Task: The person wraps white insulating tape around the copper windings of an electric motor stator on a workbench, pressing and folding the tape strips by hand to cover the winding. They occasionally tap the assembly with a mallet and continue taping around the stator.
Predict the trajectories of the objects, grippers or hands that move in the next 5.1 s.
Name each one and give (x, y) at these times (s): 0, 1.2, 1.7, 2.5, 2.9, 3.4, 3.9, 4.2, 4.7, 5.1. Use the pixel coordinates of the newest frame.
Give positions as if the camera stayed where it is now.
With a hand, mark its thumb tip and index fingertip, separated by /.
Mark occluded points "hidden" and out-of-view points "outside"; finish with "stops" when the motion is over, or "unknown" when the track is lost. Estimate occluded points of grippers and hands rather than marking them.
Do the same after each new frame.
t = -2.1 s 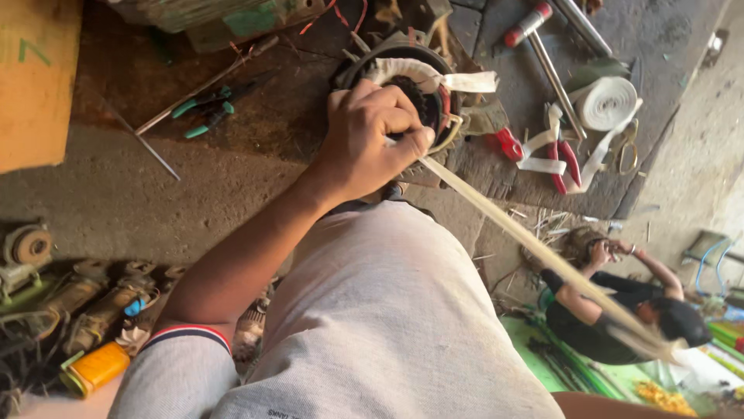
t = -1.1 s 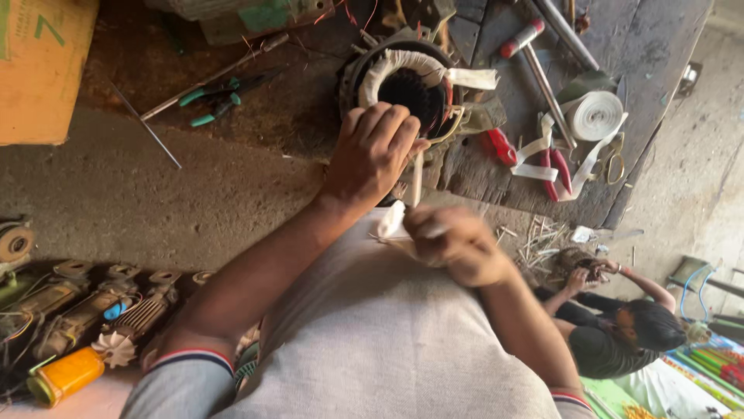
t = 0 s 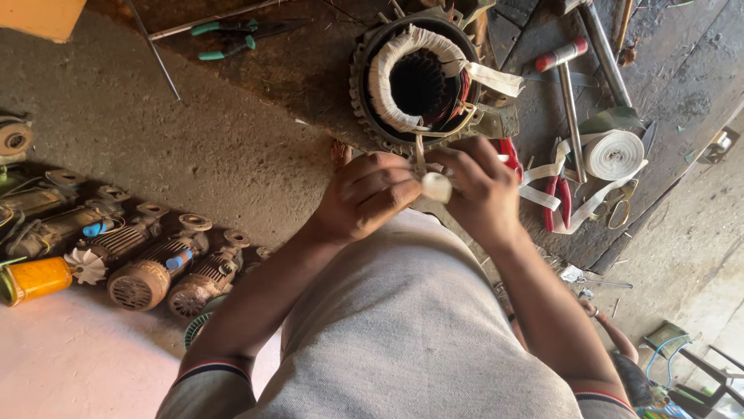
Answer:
loose strip of white insulating tape: (432, 184) (435, 191) (419, 175) (426, 153) (453, 155) (456, 145) (521, 134) (480, 154) (460, 162) (430, 141)
left hand: (425, 189)/(420, 182) (420, 149)/(415, 149) (427, 128)/(413, 113) (416, 129)/(411, 115) (439, 121)/(429, 114) (437, 130)/(430, 120) (419, 128)/(430, 117) (431, 120)/(431, 115) (436, 116)/(432, 114) (419, 133)/(417, 123)
right hand: (430, 171)/(429, 153) (430, 155)/(426, 147) (431, 139)/(428, 105) (452, 126)/(429, 108) (465, 113)/(440, 90) (453, 101)/(433, 99) (614, 114)/(598, 95) (532, 109)/(529, 78) (471, 96)/(471, 61) (457, 151)/(460, 115)

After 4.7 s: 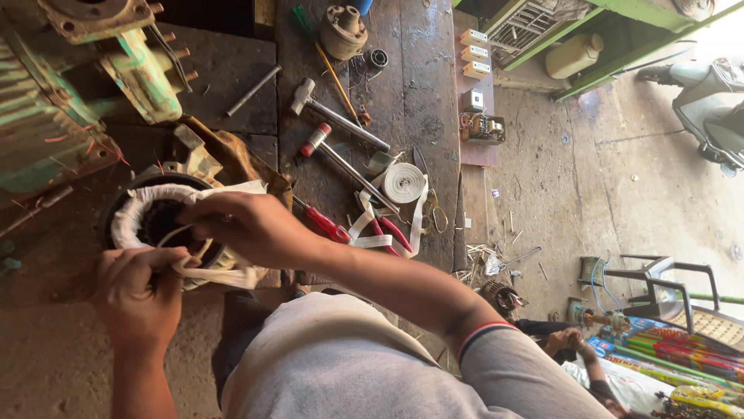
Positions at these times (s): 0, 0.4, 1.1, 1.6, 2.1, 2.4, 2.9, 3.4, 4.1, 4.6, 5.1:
loose strip of white insulating tape: (221, 275) (196, 269) (211, 234) (230, 253) (179, 187) (187, 182) (196, 207) (257, 277) (245, 303) (202, 271) (201, 308)
left hand: (198, 243)/(188, 245) (200, 262)/(188, 256) (207, 259)/(190, 272) (214, 267)/(198, 277) (195, 246)/(177, 239) (197, 223)/(174, 223) (196, 216)/(175, 215) (204, 228)/(182, 220) (196, 211)/(191, 203) (178, 192)/(164, 182) (206, 230)/(180, 223)
right hand: (156, 234)/(139, 210) (214, 267)/(186, 243) (222, 208)/(197, 196) (203, 229)/(181, 227) (196, 253)/(192, 231) (185, 227)/(180, 195) (174, 301)/(154, 285) (341, 355)/(342, 335) (307, 328)/(319, 305) (172, 275)/(213, 256) (226, 376)/(243, 367)

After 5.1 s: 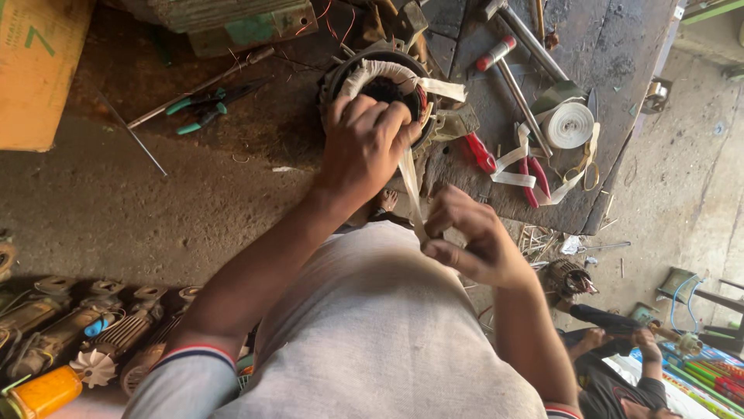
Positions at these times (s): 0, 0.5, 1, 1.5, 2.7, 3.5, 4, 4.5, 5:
electric motor stator with taped windings: (380, 102) (380, 102) (380, 102) (380, 102) (380, 102) (380, 102) (380, 102) (393, 127) (396, 111)
red-tipped mallet with metal handle: (515, 91) (515, 91) (515, 91) (515, 91) (536, 220) (508, 76) (515, 93) (509, 115) (509, 115)
loose strip of white insulating tape: (412, 192) (414, 168) (422, 184) (416, 209) (392, 168) (399, 178) (381, 178) (365, 215) (379, 181)
left hand: (424, 121)/(412, 108) (416, 133)/(408, 114) (419, 152)/(400, 134) (351, 150)/(381, 173) (355, 147)/(376, 180) (370, 168)/(382, 193) (357, 150)/(370, 189) (346, 145)/(336, 132) (382, 203)/(382, 207)
right hand: (427, 256)/(435, 253) (419, 210)/(420, 215) (424, 239)/(427, 242) (489, 87)/(502, 66) (497, 170)/(494, 163) (496, 71)/(460, 50) (525, 58)/(525, 22) (472, 158)/(485, 127) (443, 203)/(444, 177)

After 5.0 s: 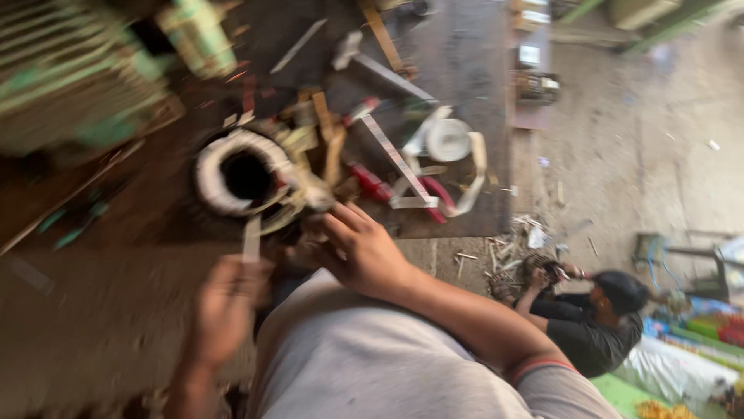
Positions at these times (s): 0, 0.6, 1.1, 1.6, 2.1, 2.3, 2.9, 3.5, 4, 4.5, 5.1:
loose strip of white insulating tape: (251, 242) (291, 264) (300, 262) (300, 257) (277, 216) (277, 214) (269, 207) (340, 250) (380, 222) (332, 231) (261, 223)
left hand: (258, 262)/(264, 264) (281, 272)/(278, 262) (272, 233)/(264, 224) (263, 239)/(257, 225) (260, 212)/(246, 200) (273, 212)/(253, 196) (266, 216)/(251, 202) (261, 212)/(250, 217) (270, 217)/(250, 216) (261, 219)/(247, 218) (260, 216)/(256, 210)
right hand: (306, 248)/(305, 223) (317, 299)/(313, 280) (293, 243)/(276, 230) (291, 241)/(285, 228) (272, 197)/(271, 190) (263, 205)/(262, 189) (282, 190)/(255, 182) (430, 290)/(443, 288) (492, 203)/(497, 190) (390, 187)/(384, 179) (268, 215)/(255, 186)

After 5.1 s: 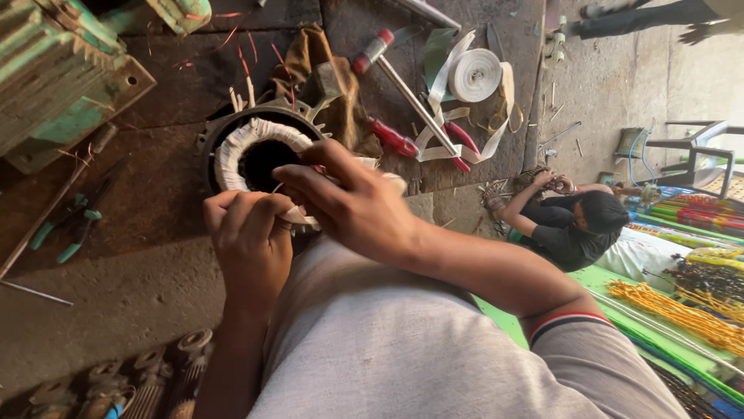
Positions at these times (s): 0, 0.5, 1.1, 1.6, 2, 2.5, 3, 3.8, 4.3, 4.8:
red-tipped mallet with metal handle: (405, 91) (405, 91) (405, 91) (405, 91) (405, 91) (405, 91) (405, 91) (405, 91) (403, 65) (486, 219)
loose strip of white insulating tape: (300, 216) (338, 183) (327, 205) (313, 191) (321, 169) (365, 211) (343, 253) (363, 247) (335, 218) (332, 219)
left hand: (290, 203)/(289, 201) (306, 210)/(298, 210) (311, 212)/(298, 223) (307, 196)/(285, 193) (299, 186)/(281, 187) (297, 184)/(277, 184) (309, 201)/(288, 188) (261, 227)/(291, 245) (232, 210)/(278, 233) (254, 203)/(283, 230)
right hand: (308, 209)/(291, 182) (379, 155)/(352, 144) (319, 170)/(297, 168) (292, 175)/(277, 171) (346, 222)/(350, 211) (428, 234)/(440, 202) (357, 314)/(347, 302) (412, 228)/(345, 223) (394, 115)/(364, 74) (404, 182)/(379, 180)

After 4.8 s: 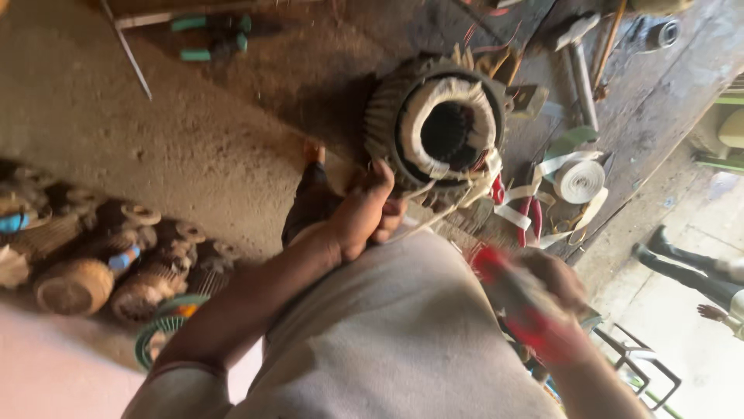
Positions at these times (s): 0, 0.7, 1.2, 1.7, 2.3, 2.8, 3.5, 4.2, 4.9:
electric motor stator with taped windings: (442, 128) (442, 128) (442, 128) (442, 128) (451, 147) (459, 128) stops
red-tipped mallet with metal handle: (532, 303) (502, 189) (485, 173) (566, 140) (557, 160) stops
loose strip of white insulating tape: (442, 212) (406, 230) (404, 228) (404, 187) (396, 248) (404, 228) (417, 182) (424, 230) (432, 216)
left hand: (391, 151)/(390, 190) (395, 171)/(381, 212) (385, 179)/(383, 214) (383, 150)/(384, 182) (429, 124)/(420, 171) (440, 98)/(426, 150) (411, 196)/(416, 204) (425, 223)/(429, 216) (432, 242)/(433, 236)
right hand: (511, 227)/(502, 211) (502, 235)/(497, 197) (521, 204)/(492, 155) (569, 135)/(578, 97) (552, 136)/(574, 105) (454, 169)/(464, 141) (462, 196)/(468, 188) (417, 288)/(412, 277) (432, 236)/(443, 211)

